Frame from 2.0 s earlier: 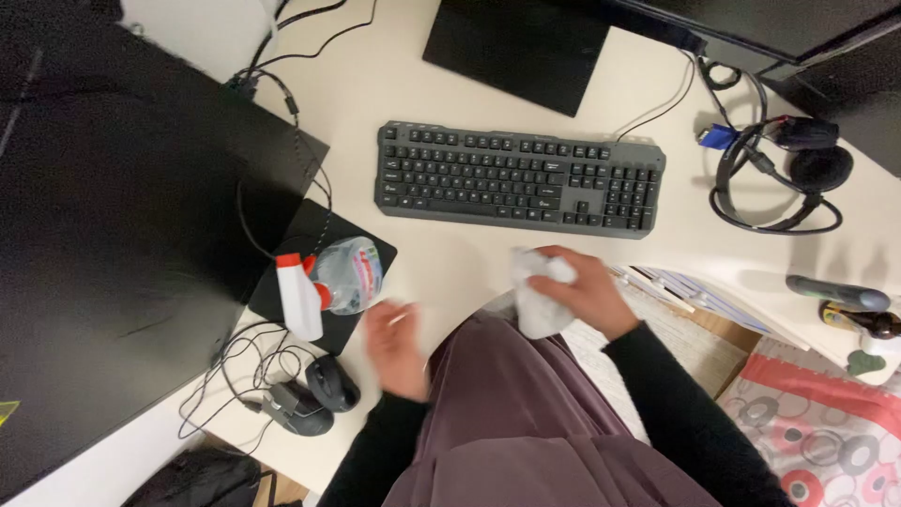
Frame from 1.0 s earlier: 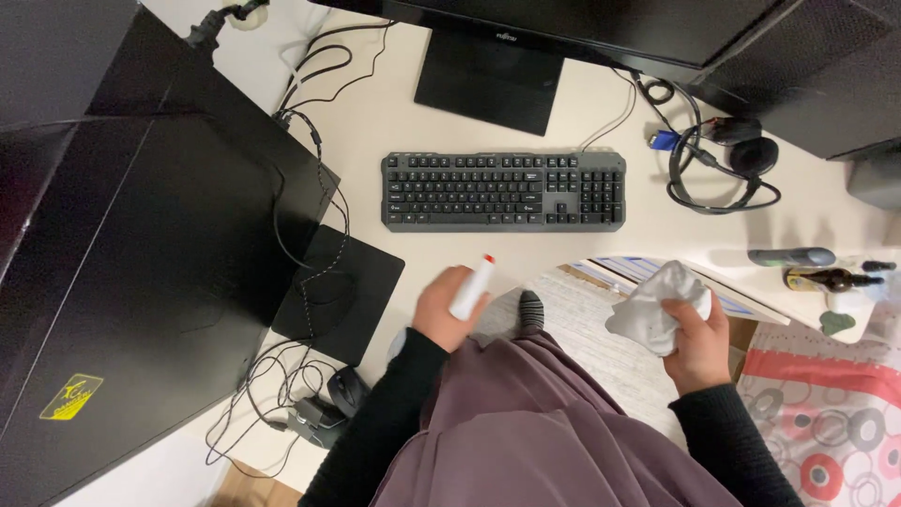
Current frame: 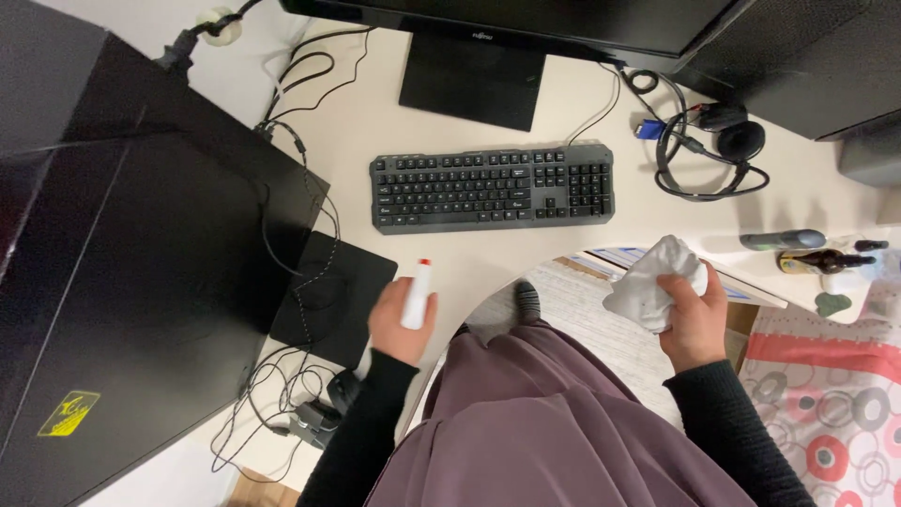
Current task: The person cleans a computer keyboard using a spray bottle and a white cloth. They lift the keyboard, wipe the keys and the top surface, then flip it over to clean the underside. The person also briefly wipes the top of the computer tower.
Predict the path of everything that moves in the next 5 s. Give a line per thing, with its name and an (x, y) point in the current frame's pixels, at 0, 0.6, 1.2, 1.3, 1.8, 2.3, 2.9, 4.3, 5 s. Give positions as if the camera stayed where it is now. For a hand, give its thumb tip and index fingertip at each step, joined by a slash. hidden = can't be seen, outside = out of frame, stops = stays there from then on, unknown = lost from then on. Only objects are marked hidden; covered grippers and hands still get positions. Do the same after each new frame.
clear spray bottle with white and red trigger: (414, 303) (473, 250) (533, 158) (531, 160) (699, 212) stops
white cloth: (653, 283) (646, 253) (658, 258) (653, 258) (573, 267) (451, 234) (486, 226) (351, 207) (170, 73)
gray keyboard with black keys: (491, 189) (491, 189) (491, 189) (491, 189) (491, 189) (334, 249) (349, 265) (149, 347) (107, 363)
left hand: (434, 295)/(419, 286) (494, 249)/(482, 232) (553, 160)/(534, 120) (554, 162)/(532, 121) (429, 246)/(410, 227) (211, 285)/(208, 295) (199, 334)/(239, 317) (142, 465)/(136, 470) (170, 417)/(176, 449)
right hand: (656, 282)/(677, 265) (651, 251)/(671, 233) (655, 254)/(678, 230) (657, 253)/(677, 232) (570, 262)/(581, 230) (446, 235)/(450, 201) (480, 226)/(477, 187) (337, 204)/(296, 140) (112, 62)/(71, 46)

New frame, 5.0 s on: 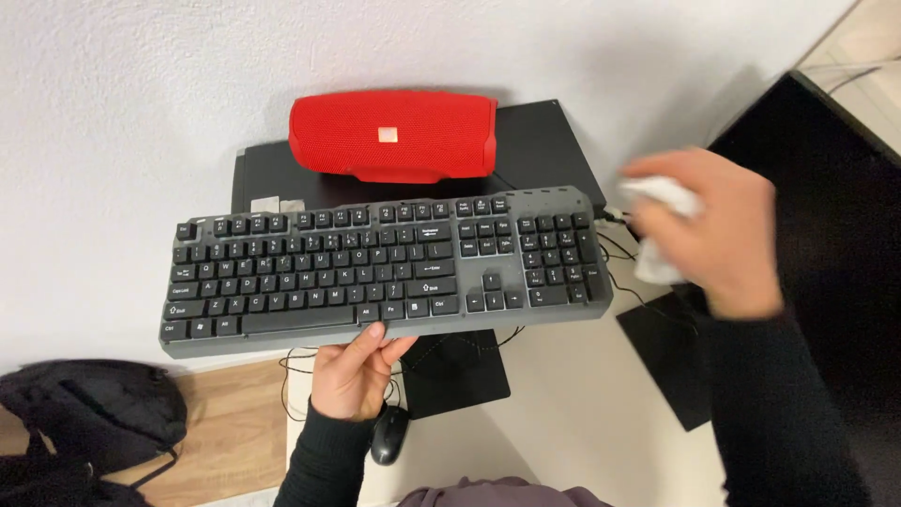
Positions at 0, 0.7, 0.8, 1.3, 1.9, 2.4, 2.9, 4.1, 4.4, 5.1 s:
white cloth: (657, 223) (535, 200) (536, 197) hidden hidden (721, 466) outside (427, 216) (458, 228) (466, 235)
gray keyboard with black keys: (387, 270) (337, 259) (331, 250) (344, 236) (382, 243) (406, 250) (403, 246) (281, 232) (258, 217) (293, 214)
red portable speaker: (393, 135) (369, 142) (368, 137) (476, 99) (709, 313) (592, 388) (605, 412) (579, 435) stops
left hand: (378, 330)/(372, 354) (372, 332)/(355, 370) (374, 330)/(373, 347) (376, 327)/(364, 354) (381, 304)/(384, 317) (387, 300)/(376, 338) (391, 300)/(410, 320) (228, 331)/(182, 248) (206, 257)/(205, 237) (165, 206)/(186, 182)
right hand: (639, 198)/(624, 176) (449, 203)/(443, 101) (443, 197)/(443, 103) (571, 162)/(563, 54) (788, 389)/(825, 312) (633, 442)/(641, 384) (627, 469)/(651, 418) (422, 243)/(409, 218) (429, 337)/(401, 273) (413, 275)/(390, 267)

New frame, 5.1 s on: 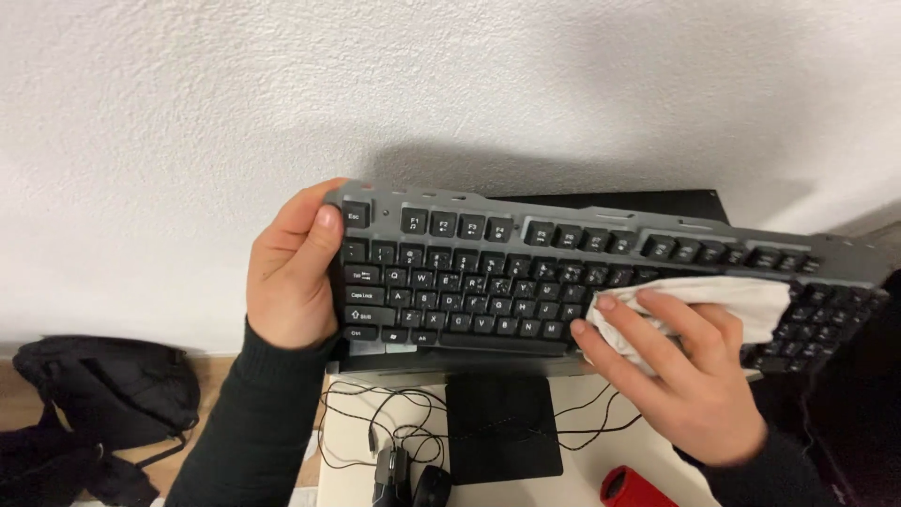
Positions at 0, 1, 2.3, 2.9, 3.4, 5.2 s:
white cloth: (690, 313) (688, 306) (620, 196) (554, 180) hidden hidden
gray keyboard with black keys: (598, 284) (571, 236) (601, 249) (601, 246) (607, 259) (563, 244)
left hand: (334, 216)/(353, 190) (321, 211)/(329, 188) (349, 209)/(356, 180) (349, 210)/(357, 179) (350, 215)/(359, 185) (347, 204)/(354, 190)
right hand: (595, 339)/(577, 328) (646, 348)/(630, 335) (636, 172)/(607, 172) (565, 171)/(535, 173) unknown

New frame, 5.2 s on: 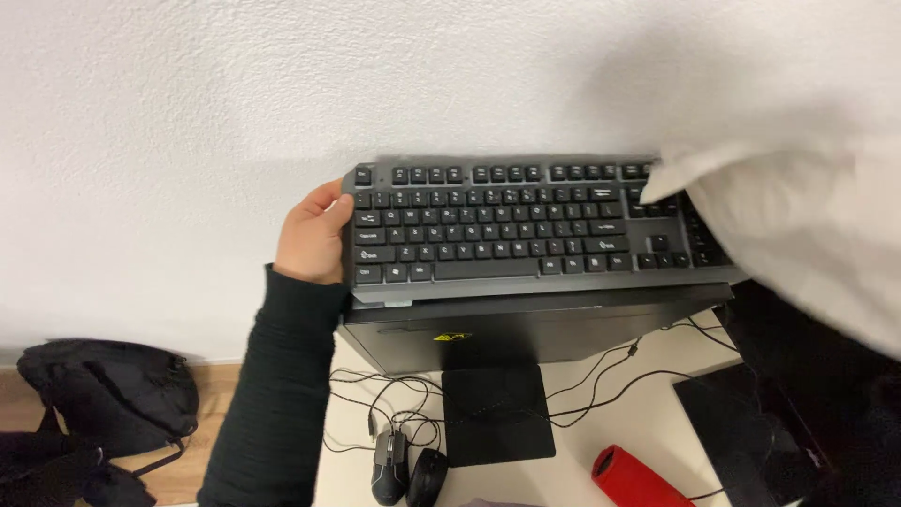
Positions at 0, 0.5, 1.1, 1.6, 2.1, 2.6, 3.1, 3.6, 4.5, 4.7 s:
white cloth: hidden (660, 317) (726, 296) (668, 269) (717, 365) (780, 382) outside (736, 406) (625, 387) (632, 382)
gray keyboard with black keys: (546, 228) (534, 234) (581, 243) (581, 243) (581, 243) (581, 243) (537, 235) (579, 239) stops
left hand: (354, 195)/(359, 183) (339, 206)/(336, 194) (646, 327)/(670, 307) (648, 343)/(617, 302) (743, 352)/(759, 329) (789, 395)/(808, 379) (640, 289)/(632, 217) (710, 412)/(711, 390) (507, 322)/(520, 317) (515, 331)/(506, 297)

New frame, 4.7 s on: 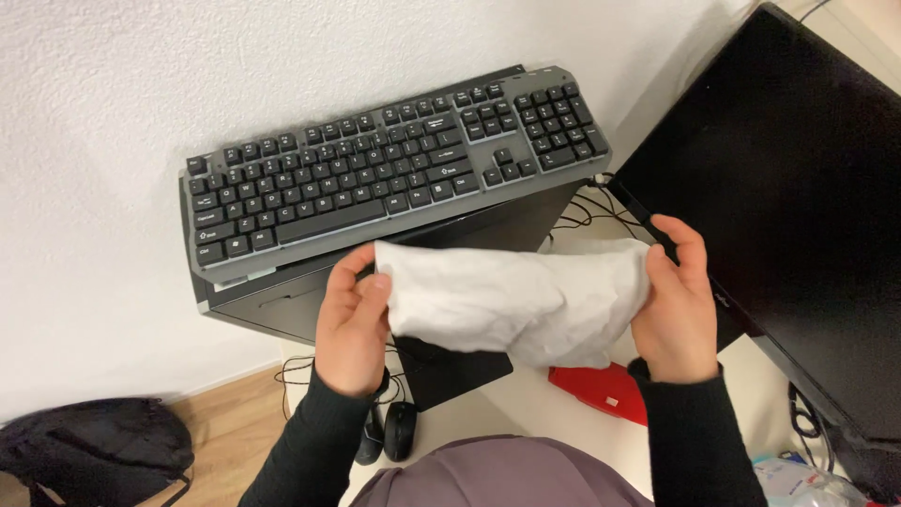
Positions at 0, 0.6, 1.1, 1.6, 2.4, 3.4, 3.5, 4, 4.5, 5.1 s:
white cloth: (512, 299) (510, 339) (522, 303) (522, 340) (476, 323) (460, 313) (473, 296) (480, 309) (451, 326) (432, 359)
left hand: (385, 284)/(375, 255) (408, 289)/(414, 268) (414, 289)/(421, 290) (485, 334)/(478, 294) (442, 327)/(442, 292) (428, 291)/(437, 285) (429, 297)/(433, 268) (462, 311)/(458, 281) (427, 316)/(436, 288) (402, 330)/(403, 326)
right hand: (637, 262)/(644, 230) (577, 274)/(583, 276) (591, 260)/(613, 270) (555, 287)/(556, 250) (473, 321)/(481, 252) (461, 336)/(459, 266) (463, 324)/(477, 258) (509, 322)/(483, 284) (448, 324)/(442, 299) (418, 358)/(415, 316)

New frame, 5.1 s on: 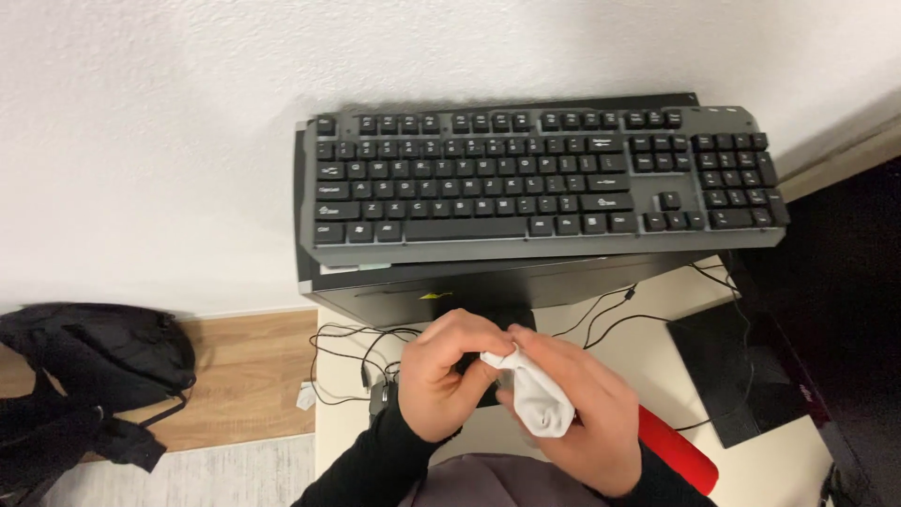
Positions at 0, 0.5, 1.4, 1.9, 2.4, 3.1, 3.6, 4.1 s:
white cloth: (535, 392) (497, 296) (479, 301) (433, 301) (425, 300) (724, 260) (629, 268) (762, 231)
gray keyboard with black keys: (542, 184) (552, 184) (550, 173) (551, 165) (548, 174) (504, 176) (496, 170) (486, 174)
left hand: (505, 350)/(511, 348) (337, 147)/(319, 123) (321, 163)/(338, 141) (326, 170)/(329, 128) (372, 214)/(333, 134) (333, 231)/(291, 126) (327, 222)/(290, 122) (315, 218)/(283, 118)
right hand: (510, 382)/(525, 340) (453, 300)/(448, 271) (440, 317)/(425, 291) (397, 312)/(375, 283) (381, 307)/(371, 283) (732, 266)/(719, 234) (637, 260)/(631, 243) (759, 224)/(756, 206)

